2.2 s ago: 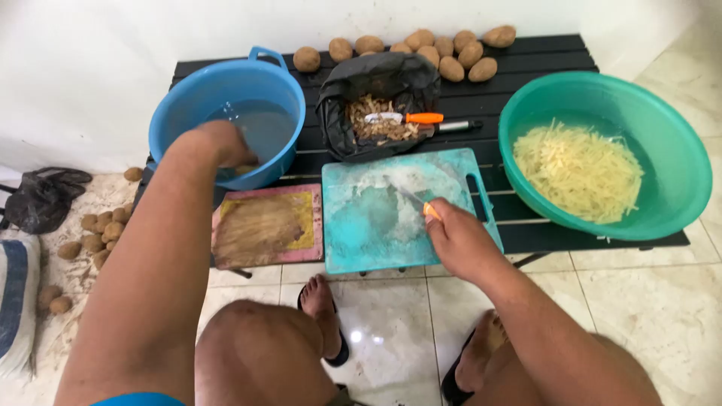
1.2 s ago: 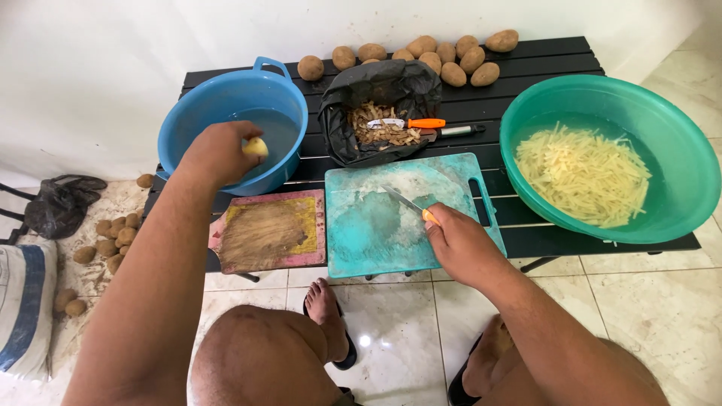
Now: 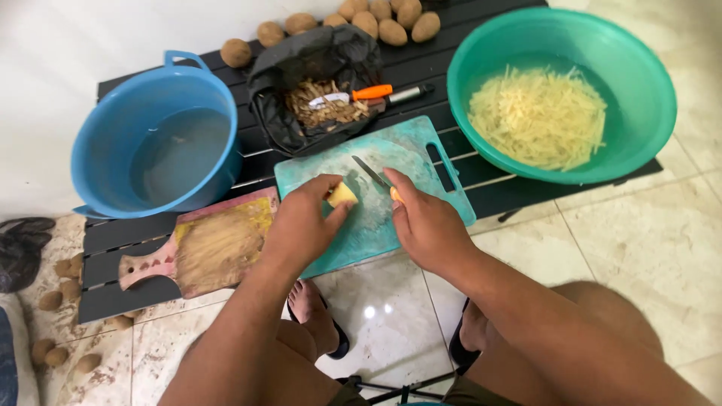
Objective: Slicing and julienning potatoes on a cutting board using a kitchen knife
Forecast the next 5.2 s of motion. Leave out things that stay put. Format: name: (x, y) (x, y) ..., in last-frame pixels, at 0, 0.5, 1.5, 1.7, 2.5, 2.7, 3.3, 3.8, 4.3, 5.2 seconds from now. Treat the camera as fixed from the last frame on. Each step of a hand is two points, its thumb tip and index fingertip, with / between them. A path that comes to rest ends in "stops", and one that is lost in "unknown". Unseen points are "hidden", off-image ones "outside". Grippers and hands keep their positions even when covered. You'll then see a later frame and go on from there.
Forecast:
small kitchen knife with yellow-orange handle: (384, 184) (363, 195) (358, 202) (357, 202) (357, 202) (357, 202) (357, 201) (357, 201) (356, 201) (350, 194)
right hand: (401, 208)/(387, 175) (394, 237)/(366, 193) (385, 250)/(361, 206) (385, 250)/(362, 205) (387, 249)/(362, 204) (384, 252)/(362, 206) (385, 252)/(360, 205) (386, 251)/(361, 204) (384, 252)/(362, 205) (376, 244)/(355, 199)

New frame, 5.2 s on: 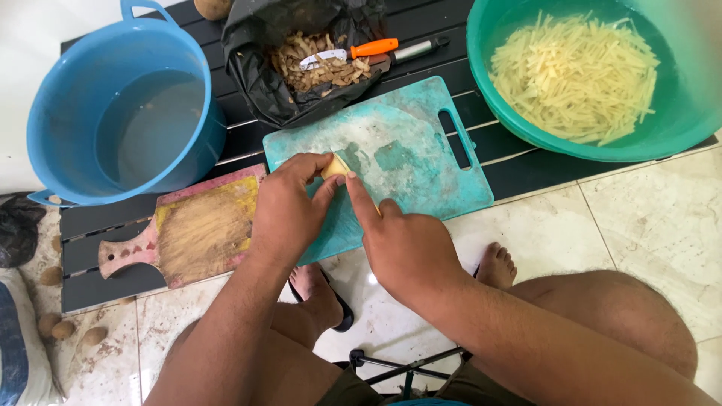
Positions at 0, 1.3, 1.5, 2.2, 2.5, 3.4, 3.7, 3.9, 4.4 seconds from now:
small kitchen knife with yellow-orange handle: (347, 171) (352, 176) (347, 175) (349, 175) (356, 191) (354, 179) (351, 181) stops
right hand: (379, 228)/(354, 178) (384, 229)/(361, 187) (378, 223)/(355, 183) (378, 223)/(356, 185) (382, 241)/(366, 206) (391, 236)/(366, 189) (388, 238)/(363, 193) (383, 238)/(360, 193) (377, 234)/(354, 189)

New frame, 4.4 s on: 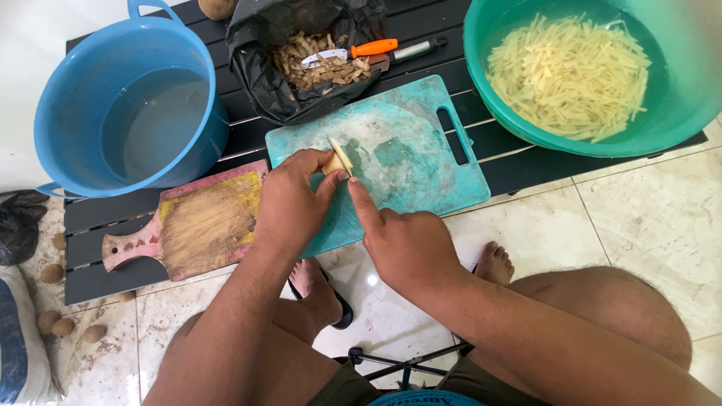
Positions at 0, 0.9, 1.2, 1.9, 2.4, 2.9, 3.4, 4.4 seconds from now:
small kitchen knife with yellow-orange handle: (347, 173) (346, 172) (356, 187) (352, 180) (350, 181) (344, 179) (335, 167) (345, 172)
right hand: (377, 226)/(355, 182) (371, 219)/(352, 179) (383, 238)/(368, 198) (384, 237)/(366, 193) (382, 235)/(361, 191) (373, 236)/(353, 190) (364, 216)/(342, 173) (371, 229)/(354, 182)

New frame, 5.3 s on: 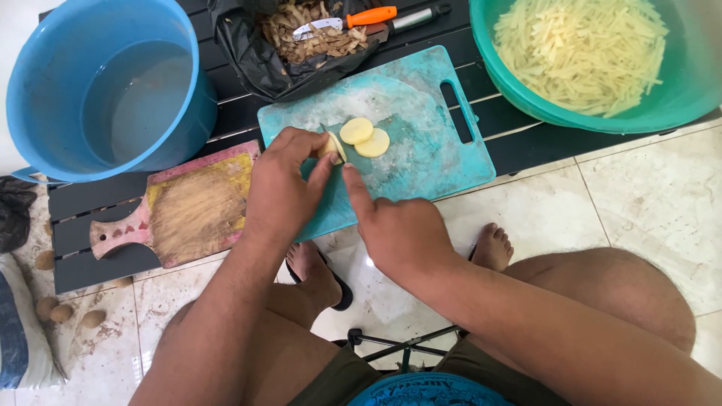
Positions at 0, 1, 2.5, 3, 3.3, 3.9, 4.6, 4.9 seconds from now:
small kitchen knife with yellow-orange handle: (344, 160) (352, 164) (374, 162) (370, 167) (364, 168) (358, 166) (352, 163) (347, 162)
left hand: (331, 155)/(328, 140) (339, 156)/(335, 141) (343, 164)/(345, 129) (345, 165)/(338, 141) (343, 165)/(336, 139) (342, 164)/(334, 140) (337, 159)/(330, 141) (338, 158)/(330, 141)
right hand: (370, 219)/(354, 174) (383, 222)/(362, 176) (393, 204)/(378, 158) (403, 210)/(377, 157) (406, 215)/(376, 167) (396, 219)/(369, 168) (384, 214)/(364, 166) (378, 213)/(359, 164)

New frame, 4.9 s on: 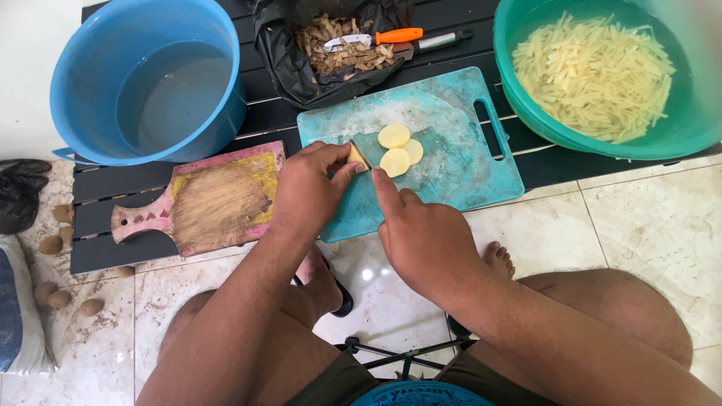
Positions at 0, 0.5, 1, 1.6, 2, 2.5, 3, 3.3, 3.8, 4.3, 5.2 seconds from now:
small kitchen knife with yellow-orange handle: (369, 167) (360, 157) (367, 171) (385, 171) (378, 174) (370, 166) (359, 153) (361, 166) (372, 173) (372, 171) (368, 167)
right hand: (394, 217)/(379, 170) (383, 209)/(371, 165) (388, 226)/(377, 182) (413, 216)/(392, 170) (407, 220)/(387, 173) (394, 215)/(381, 171) (375, 205)/(367, 160) (377, 224)/(366, 173) (397, 224)/(381, 180) (403, 226)/(383, 176) (391, 219)/(376, 173)

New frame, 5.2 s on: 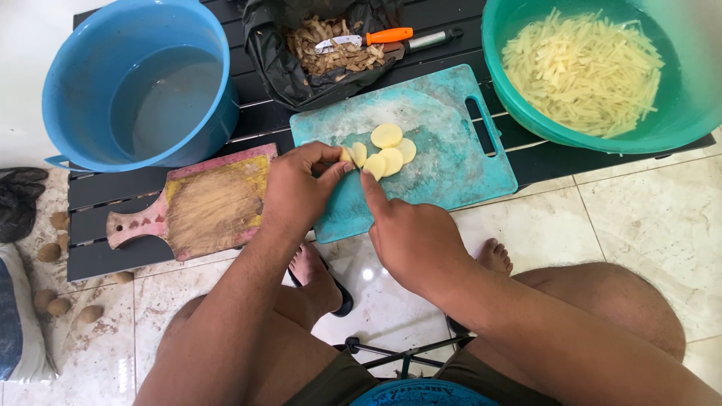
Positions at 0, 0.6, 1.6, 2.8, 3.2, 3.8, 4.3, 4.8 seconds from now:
small kitchen knife with yellow-orange handle: (360, 168) (361, 169) (353, 161) (359, 169) (354, 168) (349, 159) (343, 150) (343, 155)
left hand: (349, 165)/(344, 150) (348, 166)/(341, 145) (339, 159)/(340, 150) stops
right hand: (384, 220)/(368, 174) (392, 222)/(373, 172) (377, 211)/(362, 164) (387, 226)/(370, 174) (382, 223)/(365, 173) (374, 212)/(359, 165) (366, 199)/(352, 156) (364, 203)/(349, 161)

